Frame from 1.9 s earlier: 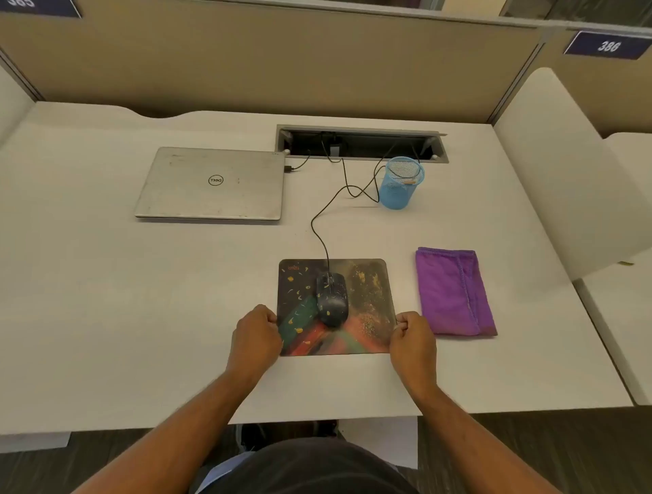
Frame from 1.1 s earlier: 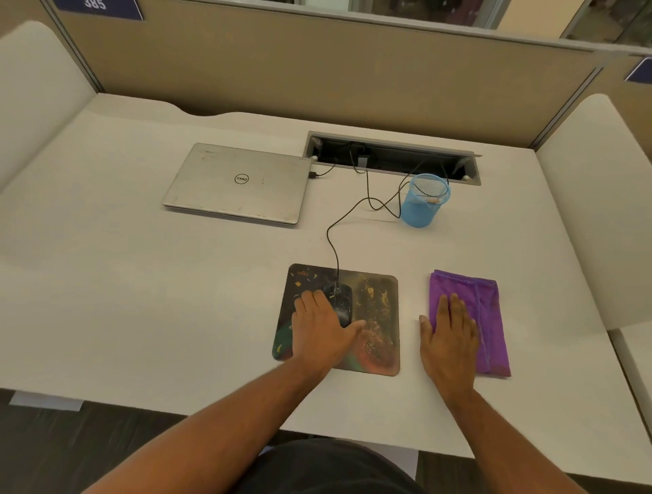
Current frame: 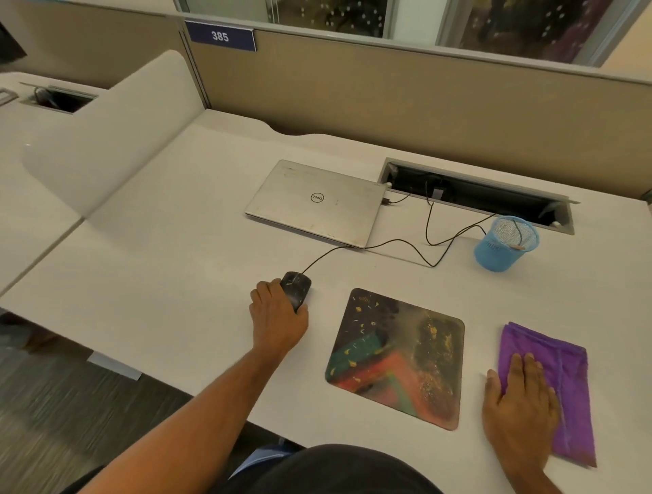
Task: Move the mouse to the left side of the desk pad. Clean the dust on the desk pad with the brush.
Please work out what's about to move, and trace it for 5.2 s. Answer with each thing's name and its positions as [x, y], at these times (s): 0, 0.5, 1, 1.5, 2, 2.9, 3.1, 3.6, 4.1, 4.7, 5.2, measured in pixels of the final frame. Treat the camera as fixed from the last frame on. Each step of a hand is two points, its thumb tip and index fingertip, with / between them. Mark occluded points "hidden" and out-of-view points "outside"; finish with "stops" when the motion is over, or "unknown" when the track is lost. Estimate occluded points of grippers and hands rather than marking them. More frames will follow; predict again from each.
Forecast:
black wired mouse: [292, 291] [272, 288] stops
small wooden-handled brush: [513, 247] [513, 247] [513, 247] [513, 247] [523, 245] [517, 241] [535, 233] [530, 259] [444, 318] [437, 301] [441, 297]
left hand: [302, 308]/[279, 286] [281, 302]/[260, 285] [307, 288]/[272, 261] [431, 254]/[424, 224] [508, 239]/[501, 209] [505, 245]/[506, 214] [501, 240]/[504, 207] [452, 274]/[459, 254] [412, 347]/[405, 316] stops
right hand: [493, 375]/[524, 361] [492, 374]/[523, 360] [490, 371]/[524, 361] [512, 313]/[526, 307] [520, 256]/[531, 241] [518, 243]/[521, 235] [545, 231]/[543, 228] [560, 266]/[552, 258] [440, 317]/[439, 315] [438, 299]/[434, 298] [438, 296]/[437, 298]

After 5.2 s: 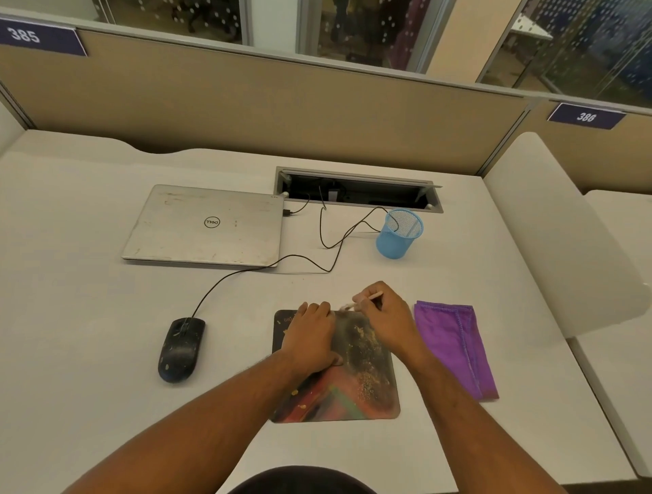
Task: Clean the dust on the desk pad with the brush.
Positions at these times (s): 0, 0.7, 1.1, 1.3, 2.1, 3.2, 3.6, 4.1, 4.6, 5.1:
small wooden-handled brush: [362, 300] [387, 323] [401, 329] [410, 322] [393, 351] [400, 316] [390, 321] [389, 318] [380, 338] [371, 366]
right hand: [358, 300]/[358, 302] [390, 307]/[388, 318] [402, 318]/[399, 330] [413, 313]/[406, 319] [402, 328]/[395, 340] [404, 309]/[393, 314] [398, 309]/[388, 315] [396, 313]/[386, 314] [381, 329]/[374, 336] [375, 360]/[364, 365]

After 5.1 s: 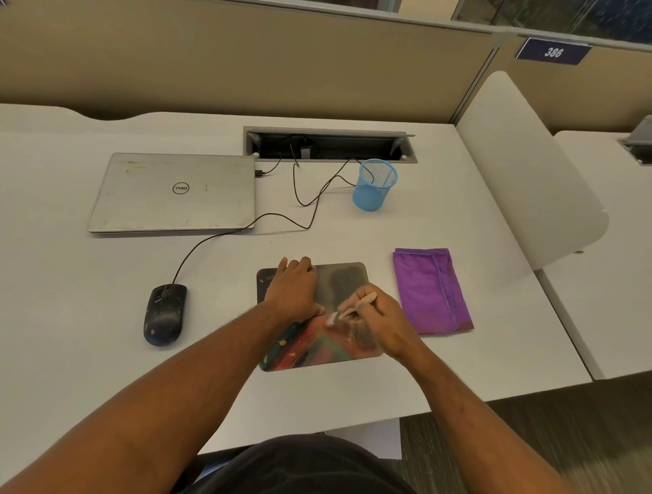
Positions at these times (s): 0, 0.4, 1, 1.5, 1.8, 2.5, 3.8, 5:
small wooden-handled brush: [352, 308] [372, 297] [387, 295] [372, 288] [383, 304] [358, 312] [397, 315] [389, 323]
right hand: [356, 302]/[347, 309] [378, 290]/[369, 295] [393, 287]/[386, 293] [375, 281]/[369, 289] [386, 288]/[380, 299] [361, 311]/[353, 318] [401, 307]/[394, 315] [390, 318]/[387, 326]

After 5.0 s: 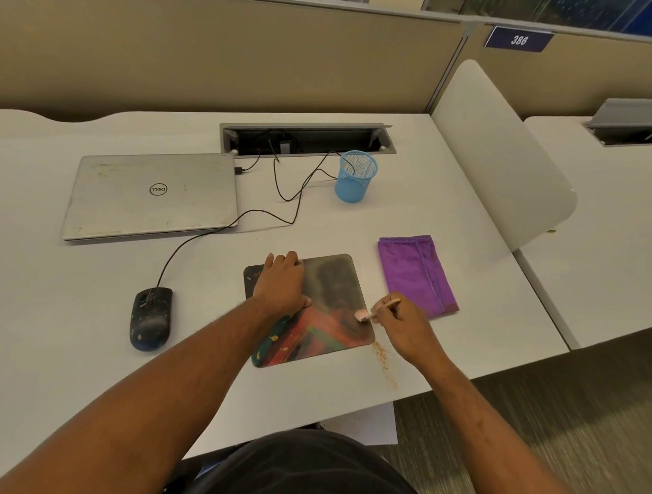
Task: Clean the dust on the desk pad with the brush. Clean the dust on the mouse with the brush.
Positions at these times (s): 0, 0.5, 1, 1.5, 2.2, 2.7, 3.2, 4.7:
small wooden-handled brush: [378, 311] [356, 325] [380, 313] [377, 319] [378, 308] [371, 284] [320, 274] [173, 285]
left hand: [314, 299]/[302, 265] [313, 300]/[302, 267] [313, 300]/[301, 266] [313, 299]/[302, 265] [313, 299]/[302, 264] [312, 297]/[301, 263] [273, 294]/[260, 259] [160, 354]/[140, 288]
right hand: [379, 305]/[377, 314] [363, 323]/[355, 326] [380, 309]/[378, 316] [380, 314]/[379, 322] [380, 297]/[378, 307] [377, 271]/[372, 281] [327, 260]/[322, 267] [173, 280]/[166, 287]

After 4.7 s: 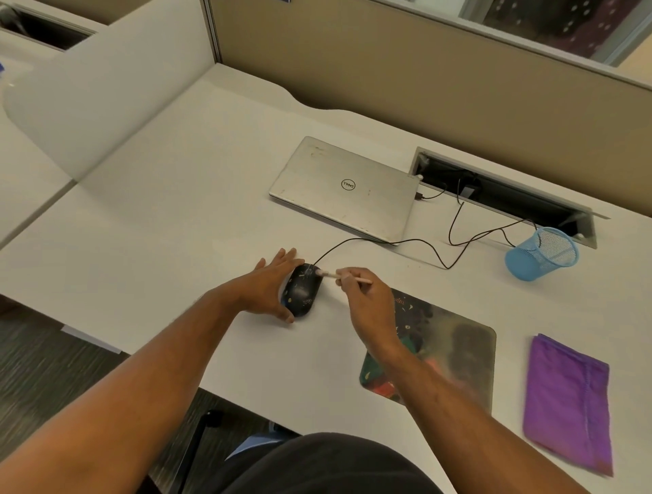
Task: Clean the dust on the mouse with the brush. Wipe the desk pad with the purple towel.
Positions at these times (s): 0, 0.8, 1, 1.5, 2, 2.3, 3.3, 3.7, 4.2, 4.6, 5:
small wooden-handled brush: [341, 276] [338, 289] [327, 325] [332, 293] [349, 322] [394, 329] [584, 251] [555, 253] [548, 254] [552, 259] [552, 259]
left hand: [294, 322]/[302, 259] [295, 320]/[303, 258] [294, 321]/[302, 258] [294, 321]/[302, 258] [302, 318]/[310, 251] [356, 283]/[361, 242] [520, 279]/[545, 242] [511, 281]/[543, 249] [507, 281]/[540, 250] [505, 291]/[540, 257] [501, 324]/[532, 292]
right hand: [344, 272]/[334, 274] [339, 294]/[330, 289] [334, 317]/[323, 313] [334, 297]/[324, 291] [357, 321]/[347, 319] [405, 316]/[395, 322] [590, 260]/[591, 252] [548, 267]/[558, 252] [543, 271]/[550, 252] [589, 297]/[603, 281] [538, 360]/[578, 370]

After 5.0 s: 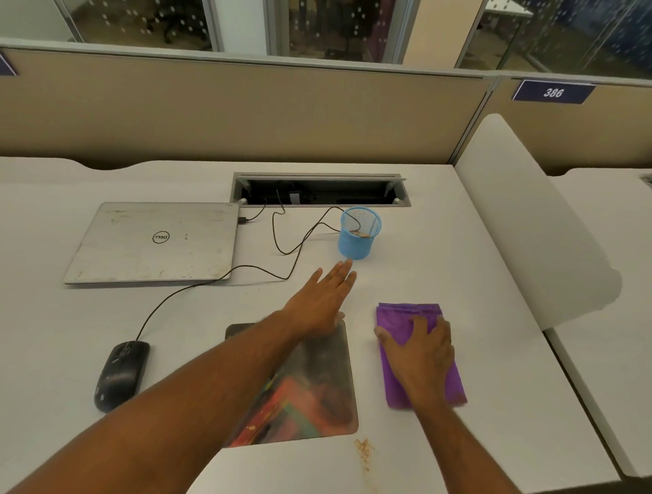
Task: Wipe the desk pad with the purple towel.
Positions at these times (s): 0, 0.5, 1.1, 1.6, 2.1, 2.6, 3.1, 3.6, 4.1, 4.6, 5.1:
purple towel: [419, 353] [422, 351] [271, 359] [255, 380] [248, 373] [249, 372] [249, 375] [251, 380] [251, 389] [253, 389] [256, 412]
left hand: [341, 312]/[353, 272] [310, 341]/[314, 301] [234, 376]/[229, 319] [237, 382]/[229, 319] [237, 380]/[220, 315] [238, 380]/[218, 314] [237, 380]/[219, 314] [237, 381]/[231, 318] [236, 382]/[231, 318] [235, 384]/[232, 320] [232, 361]/[234, 318]
right hand: [379, 330]/[416, 321] [412, 349]/[420, 335] [267, 343]/[276, 323] [250, 384]/[243, 351] [239, 378]/[228, 347] [244, 386]/[230, 353] [243, 387]/[231, 352] [246, 385]/[239, 349] [244, 390]/[238, 352] [249, 391]/[244, 355] [245, 416]/[239, 379]

